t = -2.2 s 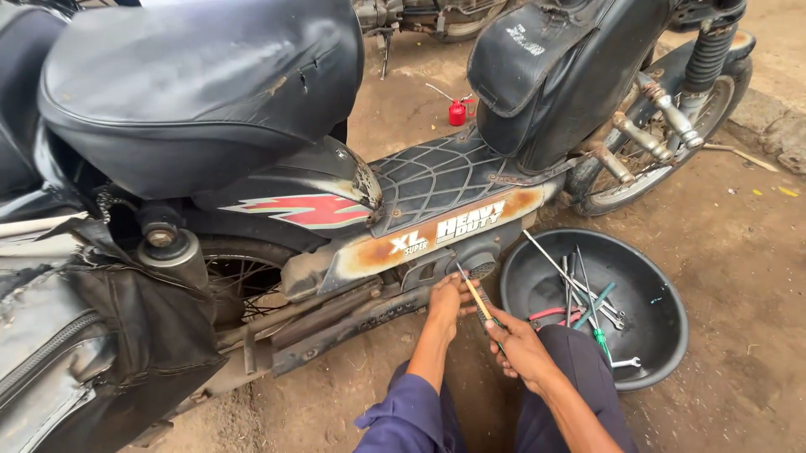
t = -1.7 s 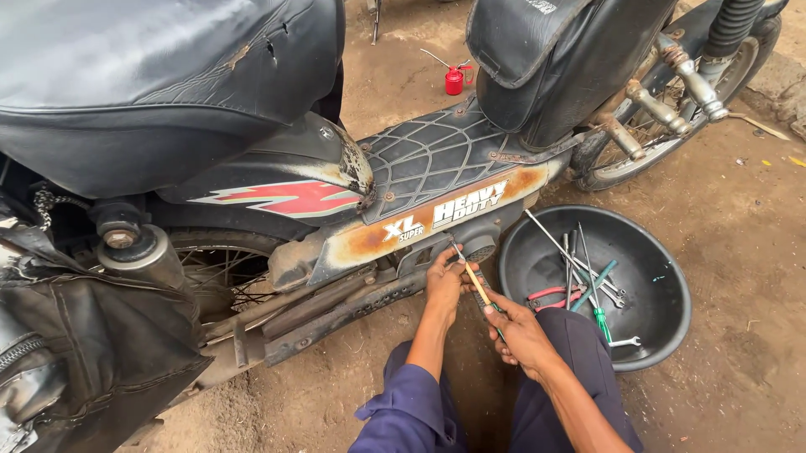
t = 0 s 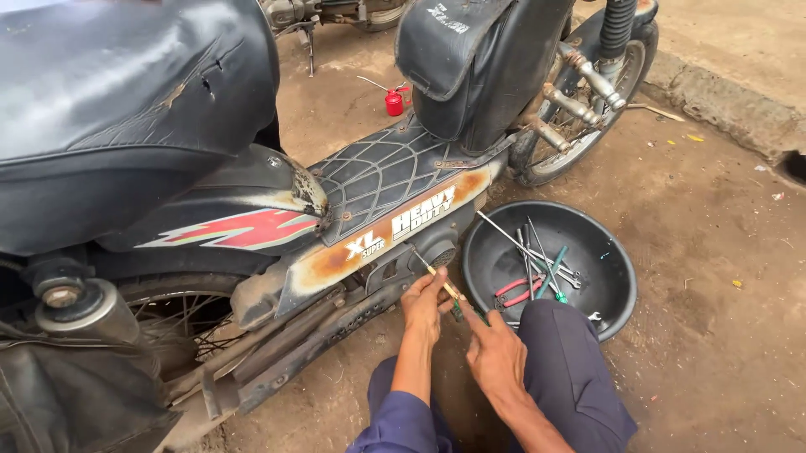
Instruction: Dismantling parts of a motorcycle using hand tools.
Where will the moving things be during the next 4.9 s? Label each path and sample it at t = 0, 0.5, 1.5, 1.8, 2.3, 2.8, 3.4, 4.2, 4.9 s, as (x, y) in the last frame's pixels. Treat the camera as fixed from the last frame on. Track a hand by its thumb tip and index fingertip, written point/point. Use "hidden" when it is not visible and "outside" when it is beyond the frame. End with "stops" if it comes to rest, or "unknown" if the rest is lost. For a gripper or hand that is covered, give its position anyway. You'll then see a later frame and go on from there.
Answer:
short green-handled screwdriver with yellow shaft: (450, 291) (449, 298) (458, 301) (457, 300) (456, 302) (456, 300) (490, 316) (636, 356) (447, 312)
left hand: (438, 269)/(443, 270) (436, 275)/(441, 274) (446, 279)/(447, 281) (443, 278)/(445, 279) (437, 281)/(442, 275) (437, 274)/(445, 272) (417, 256)/(421, 262) (543, 300)/(529, 303) (430, 289)/(420, 277)
right hand: (471, 329)/(467, 295) (471, 324)/(476, 305) (480, 328)/(478, 310) (474, 330)/(477, 312) (493, 321)/(482, 315) (473, 327)/(474, 312) (509, 344)/(512, 323) (653, 390)/(657, 374) (467, 332)/(459, 329)

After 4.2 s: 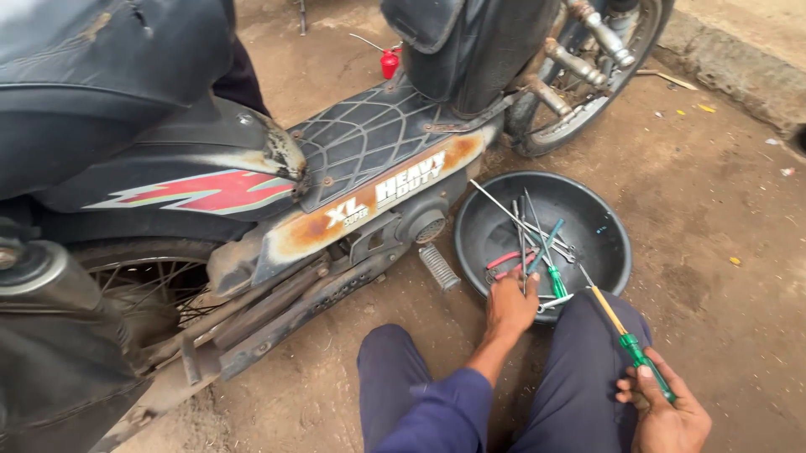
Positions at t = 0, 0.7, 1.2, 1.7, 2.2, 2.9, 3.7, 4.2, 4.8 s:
short green-handled screwdriver with yellow shaft: (626, 336) (434, 287) (437, 288) (432, 277) (437, 298) (443, 283) (440, 277) (441, 288) (439, 288)
left hand: (534, 276)/(519, 279) (418, 262)/(408, 250) (418, 259)/(405, 246) (430, 270)/(430, 273) (431, 276)/(434, 281) (239, 317)/(298, 277) (307, 192)/(374, 185) (327, 206)/(372, 210) (435, 283)/(436, 285)
right hand: (641, 371)/(647, 354) (453, 308)/(445, 304) (455, 301)/(435, 303) (441, 299)/(437, 300) (447, 316)/(452, 304) (446, 308)/(454, 291) (451, 301)/(453, 290) (451, 304)/(445, 301) (474, 301)/(460, 298)

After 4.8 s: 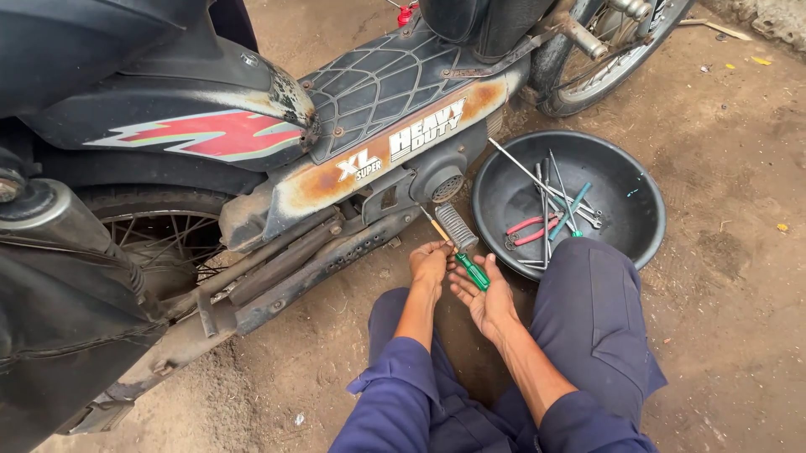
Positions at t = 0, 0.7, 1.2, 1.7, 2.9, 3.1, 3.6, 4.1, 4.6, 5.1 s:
left hand: (450, 243)/(451, 245) (448, 237)/(454, 241) (445, 235)/(451, 239) (443, 234)/(448, 237) (445, 238)/(447, 242) (442, 237)/(447, 238) (441, 237)/(447, 237) (441, 236)/(444, 236) (440, 234)/(440, 233) (418, 219)/(408, 213)
right hand: (489, 258)/(474, 257) (475, 277)/(469, 270) (472, 278)/(475, 262) (470, 281)/(467, 267) (469, 284)/(470, 270) (484, 275)/(471, 277) (486, 280)/(473, 286) (473, 281)/(468, 283) (470, 279)/(474, 270) (467, 287)/(472, 274)

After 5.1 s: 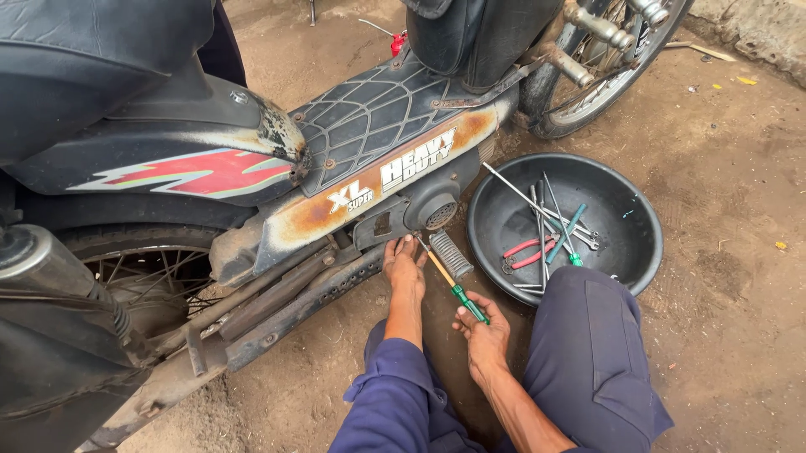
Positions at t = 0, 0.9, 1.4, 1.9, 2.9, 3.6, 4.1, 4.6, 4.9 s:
short green-handled screwdriver with yellow shaft: (451, 281) (675, 387) (608, 356) (574, 340) (529, 254) stops
long green-handled screwdriver with steel shaft: (562, 221) (562, 221) (562, 221) (562, 221) (594, 227) (530, 270) (457, 319) (470, 341) (481, 350)
grey slotted metal cover plate: (380, 224) (486, 311) (553, 245) stops
left hand: (409, 239)/(399, 233) (493, 348)/(488, 339) (556, 284)/(537, 267) (426, 309)/(427, 311) (458, 307)/(439, 307) (542, 367)/(540, 362) (386, 287)/(404, 288) (401, 300)/(419, 303) (421, 298)/(440, 302)
right hand: (460, 309)/(466, 295) (703, 430)/(709, 424) unknown

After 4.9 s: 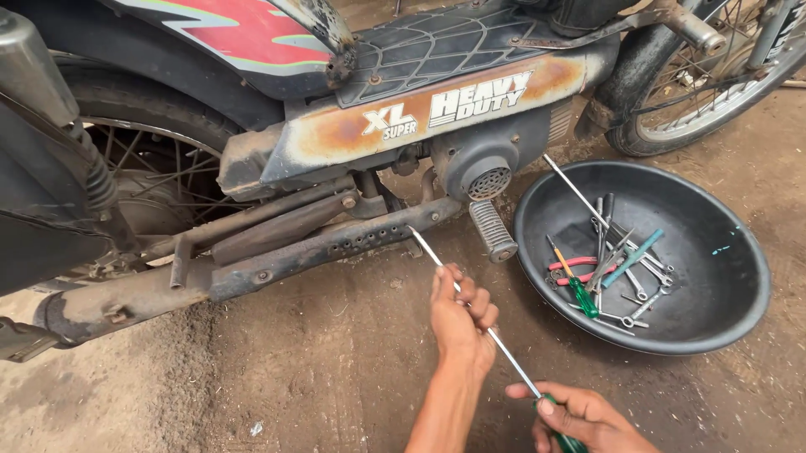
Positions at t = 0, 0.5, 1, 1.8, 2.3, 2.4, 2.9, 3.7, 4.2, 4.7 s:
long green-handled screwdriver with steel shaft: (494, 337) (503, 257) (442, 216) (464, 228) (460, 237) (457, 231) (456, 237) (456, 234) (466, 236) (608, 268)
left hand: (435, 269)/(455, 278) (437, 190)/(454, 193) (419, 169)/(430, 169) (428, 154)/(435, 155) (428, 152)/(431, 151) (426, 154)/(430, 154) (447, 200)/(463, 222) (471, 259)/(492, 266) (468, 264)/(502, 270) (502, 240)/(469, 226)
right hand: (540, 407)/(518, 394) (545, 319)/(540, 286) (467, 255)/(471, 239) (484, 286)/(484, 259) (487, 277)/(472, 252) (476, 275)/(467, 249) (469, 278)/(467, 272) (476, 265)/(462, 293) (490, 266)/(486, 295) (622, 310)/(649, 306)

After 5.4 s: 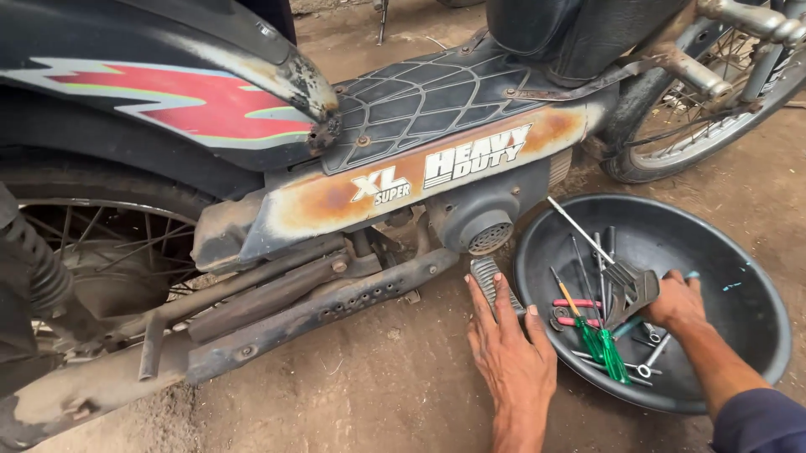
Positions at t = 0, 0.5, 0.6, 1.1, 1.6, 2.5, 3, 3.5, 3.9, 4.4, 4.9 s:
grey slotted metal cover plate: (630, 292) (642, 307) stops
T-handle socket wrench with teal handle: (613, 263) (725, 284) (667, 362) (482, 335) (488, 319) (487, 327) (477, 316) (485, 332) (493, 323) stops
left hand: (528, 308)/(492, 273) (504, 307)/(477, 284) (488, 302)/(477, 293) (437, 244)/(449, 260) (441, 238)/(454, 255) (492, 334)/(489, 337) (472, 289)/(488, 309) (475, 295)/(487, 313) (482, 294)/(493, 307) (476, 292)/(490, 300) (473, 294)/(489, 292)
right hand: (634, 302)/(639, 286) (802, 305)/(712, 296) (792, 422)/(655, 370) (493, 381)/(475, 362) (504, 354)/(476, 341) (493, 347)/(476, 333) (536, 388)/(549, 357) (513, 393)/(510, 363) (542, 405)/(580, 363) (548, 403)/(562, 365) (466, 450)/(447, 406)

